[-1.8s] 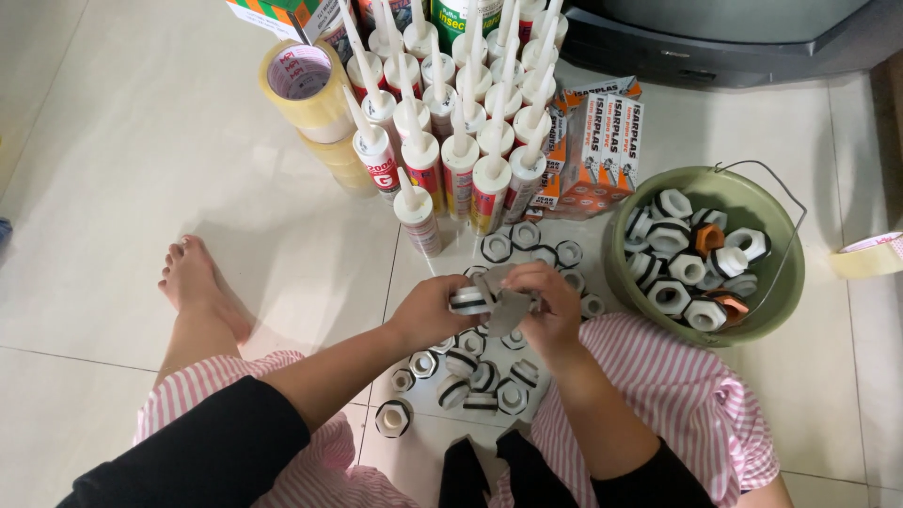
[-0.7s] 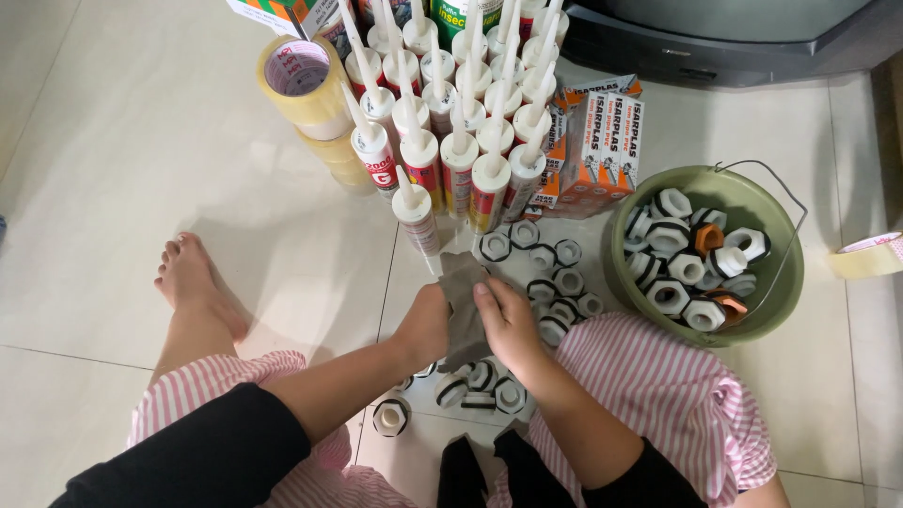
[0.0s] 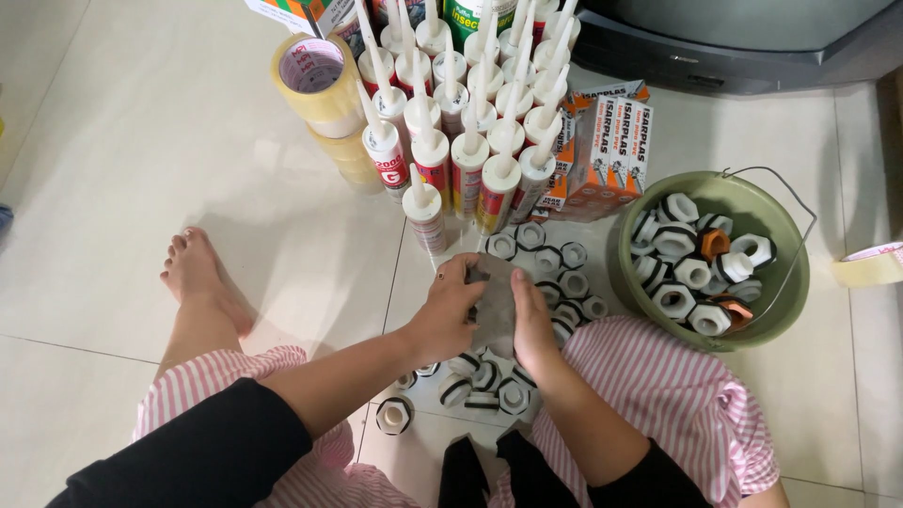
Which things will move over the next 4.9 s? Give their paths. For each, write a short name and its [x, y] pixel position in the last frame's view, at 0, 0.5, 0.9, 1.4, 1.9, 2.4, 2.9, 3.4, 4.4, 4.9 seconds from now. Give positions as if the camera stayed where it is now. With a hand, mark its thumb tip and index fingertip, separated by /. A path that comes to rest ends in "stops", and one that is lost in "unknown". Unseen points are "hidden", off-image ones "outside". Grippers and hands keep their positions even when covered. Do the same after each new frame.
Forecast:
gray cleaning cloth: [492, 301] [491, 299] [504, 281] [507, 284] [505, 309] [499, 306] [502, 307] [506, 284] [539, 270] [546, 271]
white plastic fitting with black gasket: hidden [486, 271] [494, 288] [487, 283] [503, 299] [499, 288] [500, 292] [508, 285] [510, 304] [505, 301]
left hand: [476, 328]/[479, 303] [469, 315]/[477, 299] [488, 320]/[487, 313] [480, 318]/[480, 316] [506, 322]/[499, 319] [472, 295]/[494, 277] [510, 309]/[490, 294] [501, 307]/[503, 284] [527, 330]/[518, 290] [521, 319]/[514, 292]
right hand: [508, 266]/[504, 264] [513, 255]/[499, 273] [519, 270]/[506, 273] [494, 273]/[498, 271] [504, 271]/[495, 287] [512, 266]/[494, 274] [520, 259]/[506, 274] [536, 253]/[486, 266] [552, 278]/[538, 276] [588, 258]/[551, 283]

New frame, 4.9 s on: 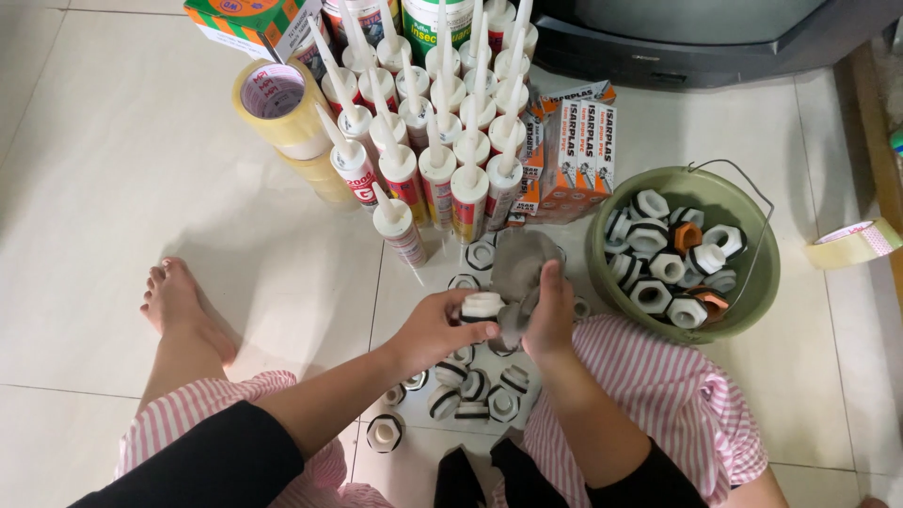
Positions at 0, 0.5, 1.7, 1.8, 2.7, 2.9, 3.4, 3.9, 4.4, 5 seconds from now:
gray cleaning cloth: [521, 277] [542, 286] [476, 271] [491, 297] [487, 281] [483, 288] [488, 299] [488, 299] [473, 300] [486, 299]
white plastic fitting with black gasket: [483, 309] [645, 257] [751, 267] stops
white plastic fitting with black gasket: hidden hidden [470, 290] [473, 292] [455, 304] [450, 307] [445, 296] [452, 313] [450, 324] [458, 317]
left hand: [499, 326]/[493, 299] [505, 325]/[478, 257] [477, 297]/[461, 270] [492, 314]/[462, 267] [466, 325]/[444, 287] [460, 328]/[442, 285] [457, 317]/[441, 269] [458, 335]/[451, 289] [443, 340]/[450, 308] [467, 349]/[467, 301]
right hand: [559, 260]/[527, 288] [682, 270]/[624, 234] [489, 257]/[500, 260] [492, 265]/[490, 274] [457, 292]/[480, 293] [462, 286]/[482, 308] [484, 293]/[469, 303] [476, 288]/[479, 309] [450, 311]/[464, 331] [473, 293]/[477, 310]

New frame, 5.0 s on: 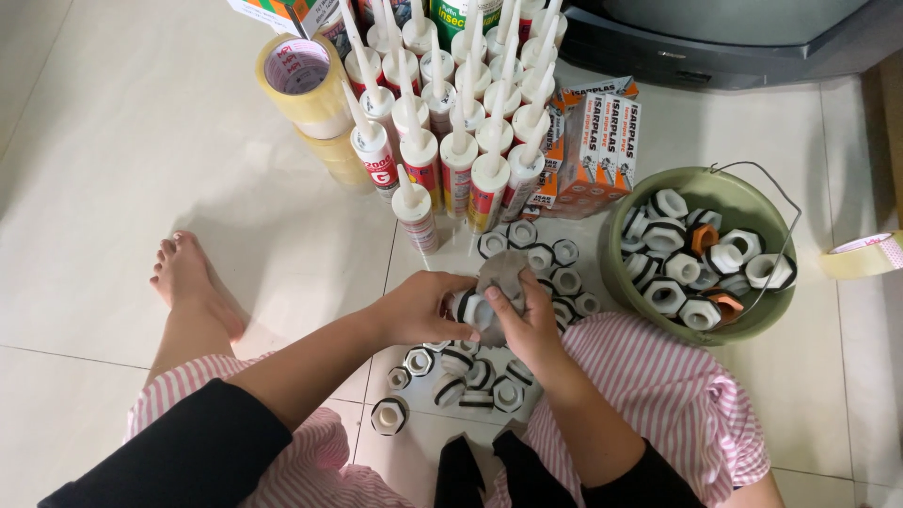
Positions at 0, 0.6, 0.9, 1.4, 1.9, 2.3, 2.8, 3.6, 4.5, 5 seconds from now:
gray cleaning cloth: [501, 289] [505, 291] [489, 281] [506, 281] [479, 284] [498, 281] [603, 279] [491, 263] [490, 276] [493, 280]
white plastic fitting with black gasket: [467, 306] [474, 299] [453, 297] [461, 281] [444, 273] [460, 287] [544, 282] [718, 273] stops
white plastic fitting with black gasket: [492, 246] [492, 246] [492, 246] [492, 246] [492, 246] [492, 246] [492, 246] [465, 262] [465, 287] [455, 268]
left hand: [479, 338]/[480, 290] [482, 328]/[474, 274] [470, 323]/[461, 272] [471, 309]/[462, 255] [448, 304]/[431, 260] [458, 313]/[453, 268] [483, 287]/[477, 250] [453, 302]/[448, 253] [474, 315]/[468, 276] [459, 293]/[457, 252]
right hand: [489, 283]/[491, 300] [502, 279]/[495, 285] [481, 311]/[483, 312] [512, 291]/[503, 277] [461, 316]/[494, 356] [463, 305]/[476, 285] [709, 281]/[661, 227] [473, 263]/[488, 242] [468, 293]/[513, 261] [480, 300]/[478, 291]

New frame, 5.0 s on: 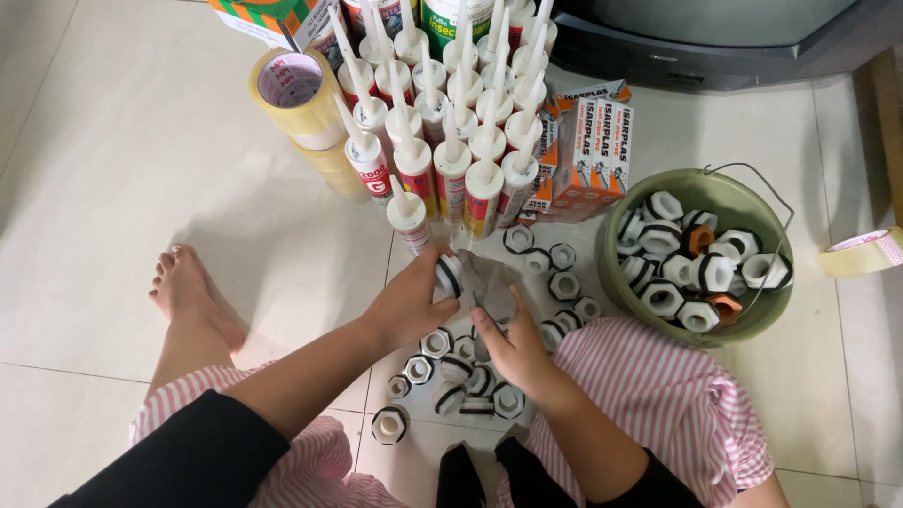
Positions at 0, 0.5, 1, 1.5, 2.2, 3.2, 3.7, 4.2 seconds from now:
gray cleaning cloth: [488, 286] [486, 284] [500, 290] [488, 287] [491, 289] [487, 286] [496, 290] [500, 271]
white plastic fitting with black gasket: [449, 275] [445, 276] [457, 276] [458, 296] [455, 293] [446, 271] [462, 301] [462, 276]
left hand: [455, 300]/[451, 258] [455, 300]/[445, 261] [466, 301]/[467, 249] [460, 318]/[467, 264] [460, 314]/[462, 265] [453, 297]/[455, 250] [473, 330]/[470, 275] [467, 280]/[470, 288]
right hand: [475, 306]/[473, 298] [466, 307]/[476, 286] [492, 292]/[500, 271] [465, 298]/[491, 290] [477, 275]/[478, 307] [471, 313]/[486, 282] [497, 290]/[500, 275] [465, 306]/[467, 288]

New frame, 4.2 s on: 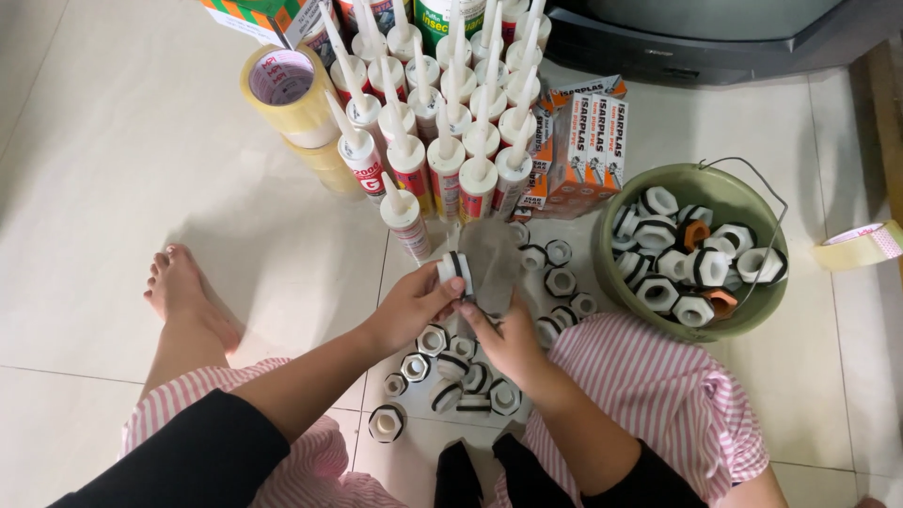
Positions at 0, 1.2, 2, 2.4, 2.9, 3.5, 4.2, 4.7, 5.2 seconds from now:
gray cleaning cloth: [492, 268] [485, 252] [497, 309] [487, 268] [473, 276] [474, 284] [493, 287] [509, 294] [512, 370]
white plastic fitting with black gasket: [454, 274] [682, 228] stops
white plastic fitting with black gasket: hidden hidden [451, 313] [449, 275] [449, 281] [458, 297] [484, 297] [482, 319] [465, 373]
left hand: [459, 278]/[463, 286] [456, 282]/[458, 288] [480, 295]/[492, 282] [460, 264]/[467, 250] [458, 293]/[448, 257] [479, 314]/[481, 271] [495, 324]/[478, 270] [485, 345]/[489, 283] [481, 419]/[473, 351]
right hand: [457, 304]/[460, 286] [498, 260]/[499, 248] [520, 275]/[490, 267] [466, 306]/[467, 288] [470, 302]/[467, 281] [485, 270]/[484, 264] [505, 279]/[483, 288] [534, 293]/[533, 292] [479, 403]/[483, 366]

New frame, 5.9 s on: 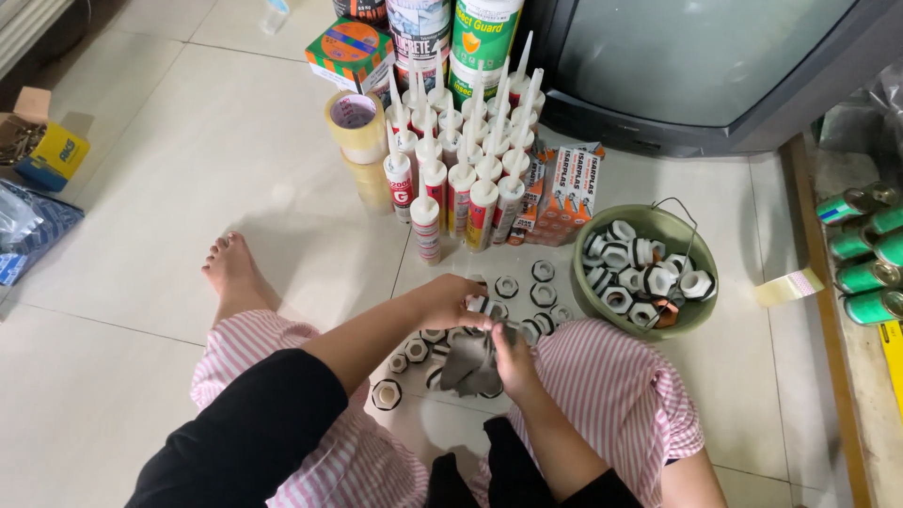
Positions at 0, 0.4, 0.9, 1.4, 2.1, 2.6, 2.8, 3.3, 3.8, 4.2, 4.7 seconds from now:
gray cleaning cloth: [473, 361] [499, 343] [539, 312] [514, 314] [478, 302] [456, 334] [444, 347] [462, 330] [483, 310] [451, 347] [457, 333]
white plastic fitting with black gasket: [484, 306] [522, 290] hidden hidden hidden hidden hidden hidden hidden hidden hidden
white plastic fitting with black gasket: hidden hidden hidden hidden [464, 272] [449, 286] [463, 289] [470, 282] stops
left hand: [496, 322]/[483, 296] [483, 258]/[496, 288] [492, 302]/[483, 323] [479, 310]/[472, 324] [472, 267]/[471, 265] [456, 288]/[455, 281] [456, 300]/[475, 284] [470, 304]/[482, 269] [470, 286]/[459, 269] [454, 302]/[459, 255] [466, 300]/[484, 268]
right hand: [498, 320]/[492, 325] [528, 288]/[518, 291] [517, 320]/[547, 307] [508, 297]/[537, 288] [473, 291]/[491, 279] [466, 292]/[453, 297] [480, 291]/[455, 294] [489, 288]/[470, 283] [473, 298]/[485, 293] [479, 293]/[476, 287] [497, 281]/[473, 281]

